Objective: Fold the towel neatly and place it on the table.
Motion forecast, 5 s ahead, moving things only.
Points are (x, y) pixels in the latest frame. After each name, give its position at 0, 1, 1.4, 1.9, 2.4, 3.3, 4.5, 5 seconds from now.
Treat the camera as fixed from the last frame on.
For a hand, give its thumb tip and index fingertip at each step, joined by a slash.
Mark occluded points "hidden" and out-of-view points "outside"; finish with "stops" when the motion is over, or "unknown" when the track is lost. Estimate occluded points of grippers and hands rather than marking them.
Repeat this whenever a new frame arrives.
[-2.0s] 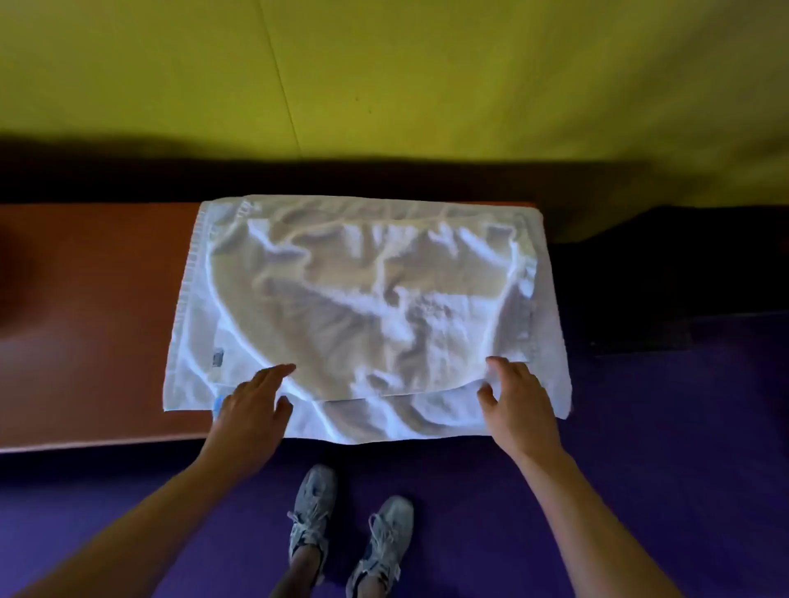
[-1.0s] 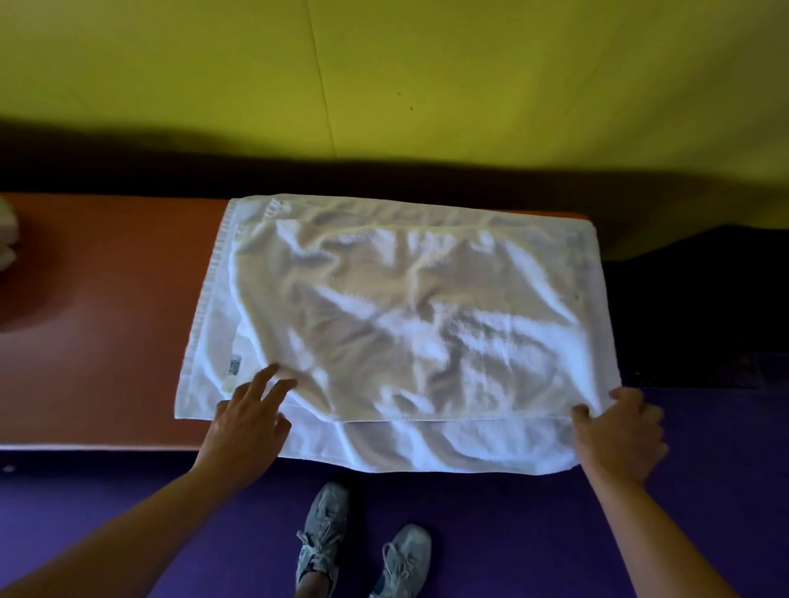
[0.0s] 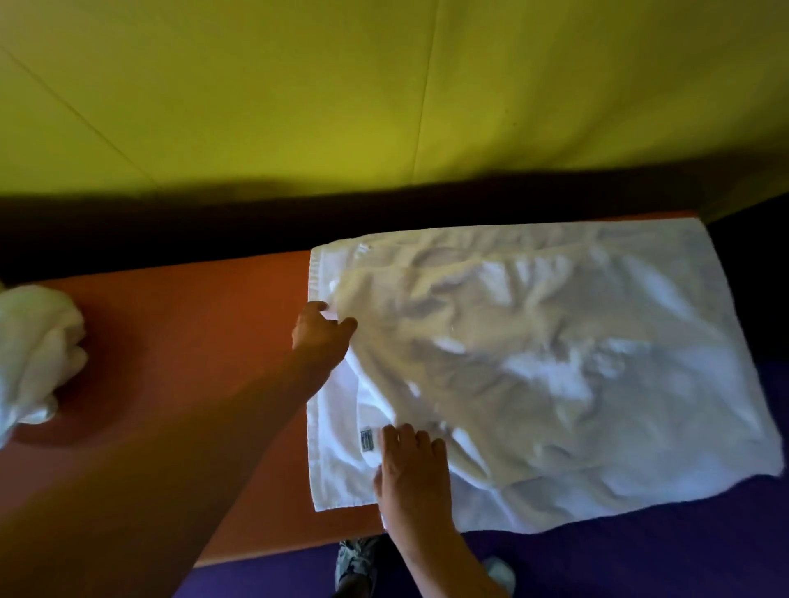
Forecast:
white towel with green lettering: (524, 358) (597, 366) (694, 365) (651, 356) (643, 344) (640, 353) (596, 298) (606, 292)
left hand: (353, 318)/(330, 306) (545, 226)/(529, 227) (726, 223)/(711, 225) (715, 289)/(714, 278) (585, 454)/(561, 441) (603, 480)/(582, 461) (527, 259)/(514, 261) (549, 332)/(520, 336)
right hand: (386, 486)/(388, 461) (687, 431)/(691, 418) outside (771, 413)/(771, 414) (745, 443)/(747, 448) (763, 423)/(748, 425) (699, 241)/(702, 232) (656, 309)/(647, 294)

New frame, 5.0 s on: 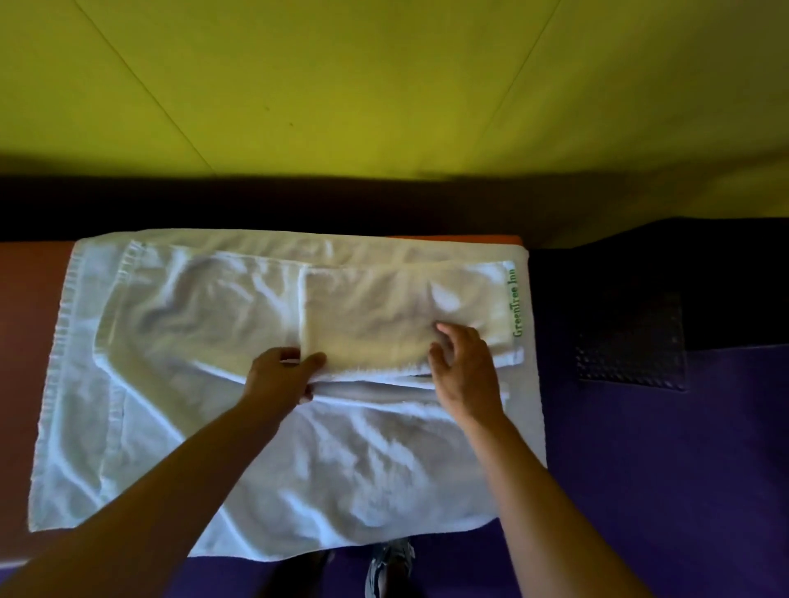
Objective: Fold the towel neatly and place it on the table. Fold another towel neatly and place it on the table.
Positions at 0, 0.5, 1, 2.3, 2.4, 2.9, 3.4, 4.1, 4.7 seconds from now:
white towel with green lettering: (407, 316) (448, 289) (472, 311) (232, 385) (176, 388) outside outside outside outside
left hand: (322, 356)/(303, 356) (454, 341)/(438, 308) (450, 344)/(431, 314) (133, 406)/(139, 371) (68, 408)/(74, 380) outside outside (103, 465)/(90, 447) (77, 427)/(78, 418)
right hand: (433, 343)/(437, 325) (431, 271)/(431, 287) (499, 301)/(524, 286) (241, 345)/(254, 326) (163, 338)/(203, 336) outside outside (112, 276)/(104, 249) (108, 435)/(122, 424)

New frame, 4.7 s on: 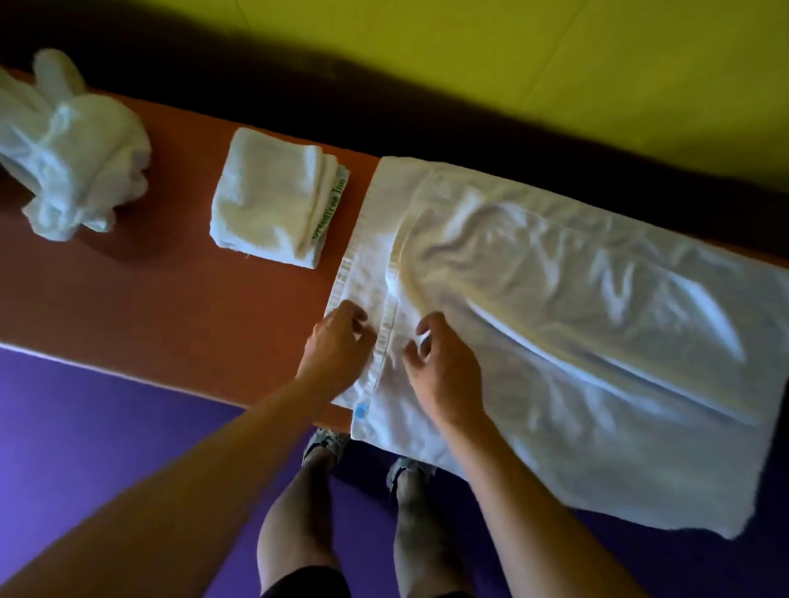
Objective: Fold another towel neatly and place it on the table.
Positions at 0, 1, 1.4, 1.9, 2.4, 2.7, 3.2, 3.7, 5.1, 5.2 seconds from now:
white towel with blue tag: (561, 345) (547, 367) (546, 365) (552, 361) (590, 424) (596, 417) (562, 367) (592, 396) (625, 382) (618, 369)
left hand: (369, 327)/(366, 319) (420, 243)/(424, 226) (429, 205)/(426, 204) (452, 138)/(436, 143) (763, 289)/(762, 287) outside (530, 448)/(527, 449) (515, 489)/(508, 501) (617, 338)/(602, 357) (619, 306)/(594, 332)
right hand: (406, 343)/(418, 338) (334, 444)/(370, 430) (354, 456)/(366, 444) (433, 523)/(436, 512) outside (651, 585)/(660, 593) (633, 513)/(634, 514) (644, 538)/(639, 547) outside/(786, 411) (785, 377)/(775, 389)

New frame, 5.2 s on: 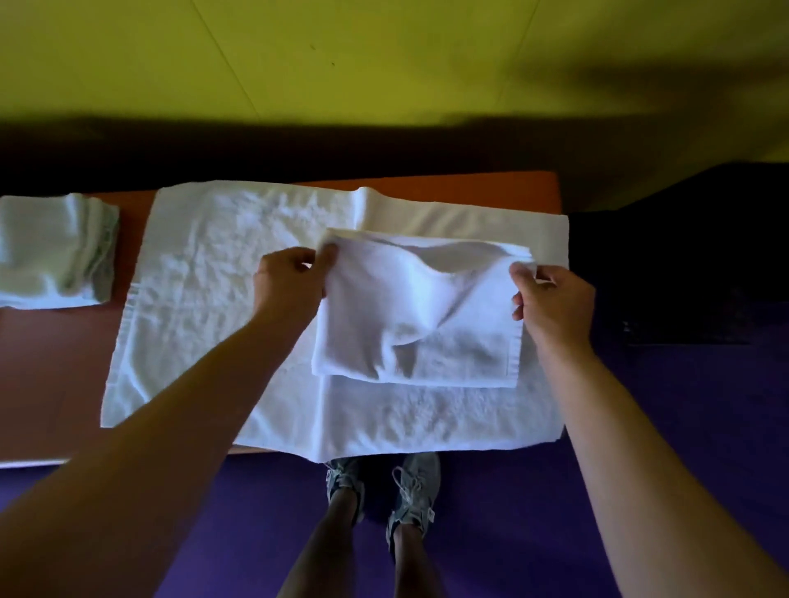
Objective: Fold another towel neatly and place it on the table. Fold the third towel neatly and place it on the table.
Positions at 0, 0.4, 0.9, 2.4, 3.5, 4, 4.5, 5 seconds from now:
white towel with blue tag: (422, 311) (415, 307) (415, 311) (477, 305) (101, 396) (23, 389) (2, 391) outside
white towel with gray label: (247, 296) (247, 296) (247, 296) (247, 296) (247, 296) (247, 296) (247, 296) (253, 311)
left hand: (329, 242)/(327, 274) (335, 242)/(320, 248) (338, 327)/(327, 324) (473, 325)/(445, 307) outside/(6, 430) outside outside (136, 377)/(109, 375)
right hand: (515, 263)/(515, 276) (498, 262)/(512, 254) (425, 319)/(424, 291) (513, 305)/(507, 323) (67, 378)/(95, 350) (9, 379)/outside (59, 361)/(54, 315) (188, 332)/(204, 316)

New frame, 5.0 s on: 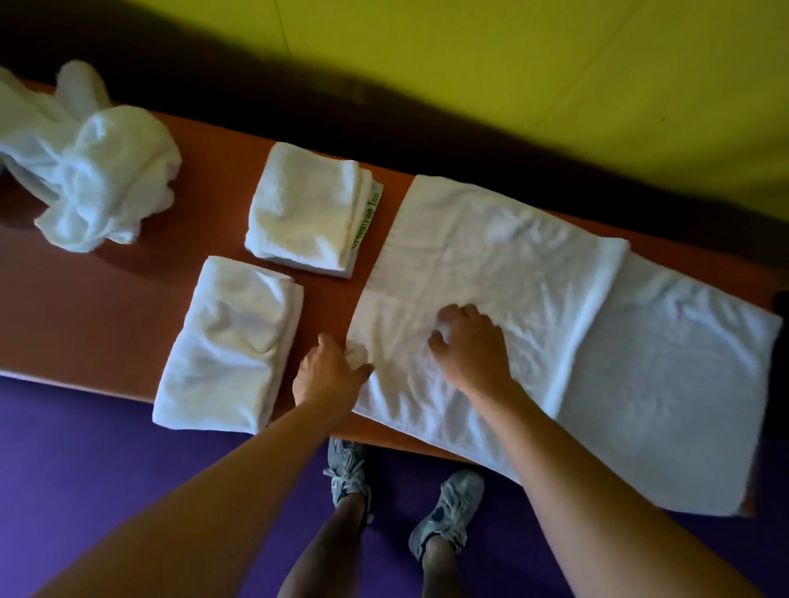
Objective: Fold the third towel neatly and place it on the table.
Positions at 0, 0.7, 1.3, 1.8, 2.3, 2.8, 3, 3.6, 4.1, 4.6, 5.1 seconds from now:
white towel with gray label: (561, 345) (532, 352) (431, 313) (521, 320) (587, 348) (574, 346) (574, 346) (557, 349) (587, 426) (608, 370) (567, 346)
left hand: (373, 362)/(339, 351) (368, 382)/(367, 377) (251, 378)/(250, 369) (503, 455)/(491, 454) (683, 497)/(665, 486) (598, 467)/(591, 439) (492, 433)/(487, 399) (432, 415)/(414, 412) (445, 502)/(448, 476) (479, 325)/(493, 326) (454, 342)/(427, 323)
right hand: (436, 333)/(443, 318) (446, 198)/(463, 168) (368, 83)/(375, 114) (623, 170)/(610, 197) (705, 251)/(697, 263) (671, 333)/(677, 333) (644, 420)/(649, 424) (607, 483)/(615, 486) (698, 545)/(706, 535) (736, 346)/(734, 354) (636, 349)/(635, 333)

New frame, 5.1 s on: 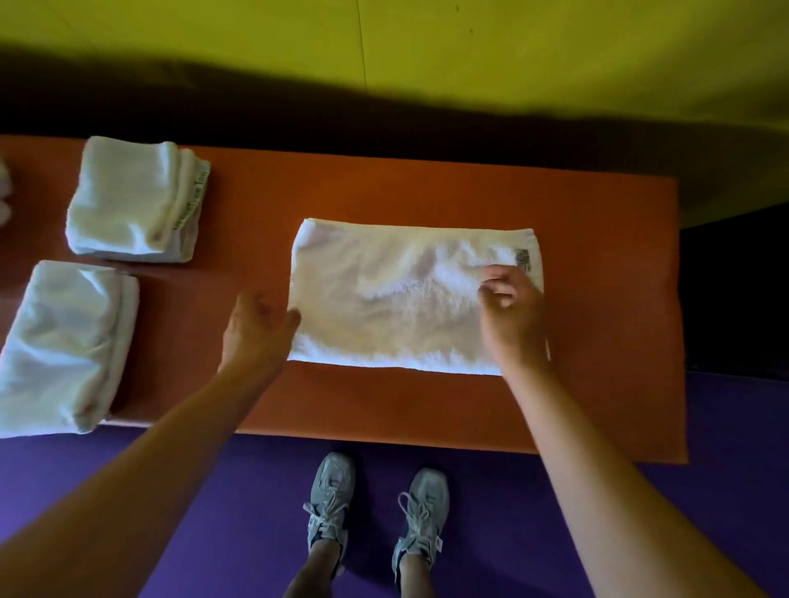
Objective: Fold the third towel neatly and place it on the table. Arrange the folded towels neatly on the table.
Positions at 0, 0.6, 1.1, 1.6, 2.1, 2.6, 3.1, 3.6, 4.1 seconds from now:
white towel with blue tag: (65, 348) (65, 348) (65, 348) (65, 348) (65, 348) (65, 348) (65, 348) (113, 358) (233, 354)
white towel with gray label: (415, 296) (438, 295) (486, 292) (492, 303) (606, 243) (596, 258) stops
left hand: (293, 311)/(268, 295) (394, 314)/(383, 294) (478, 344)/(481, 319) (459, 350)/(467, 291) (577, 287)/(577, 232) (496, 306)/(500, 264) (142, 312)/(138, 278) (87, 371)/(60, 359) (229, 370)/(192, 356)
right hand: (486, 285)/(486, 269) (443, 261)/(430, 278) (524, 280)/(544, 261) (519, 326)/(547, 338) (655, 276)/(691, 261) (558, 291)/(570, 256) (251, 287)/(258, 257) (122, 338)/(156, 323) (243, 340)/(272, 336)

